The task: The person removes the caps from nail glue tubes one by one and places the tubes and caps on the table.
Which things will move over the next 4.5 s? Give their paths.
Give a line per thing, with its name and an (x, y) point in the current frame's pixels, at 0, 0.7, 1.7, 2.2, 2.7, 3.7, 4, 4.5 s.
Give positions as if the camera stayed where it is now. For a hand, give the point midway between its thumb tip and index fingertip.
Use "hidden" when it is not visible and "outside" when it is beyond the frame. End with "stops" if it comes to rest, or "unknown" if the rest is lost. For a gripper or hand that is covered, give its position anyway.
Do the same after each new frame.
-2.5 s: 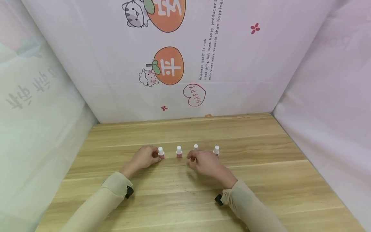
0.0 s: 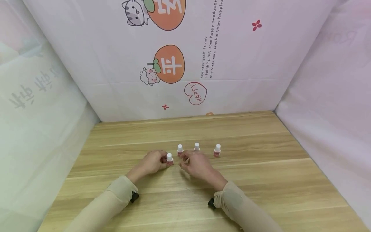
right hand: (183, 161) (179, 160) (174, 158) stops

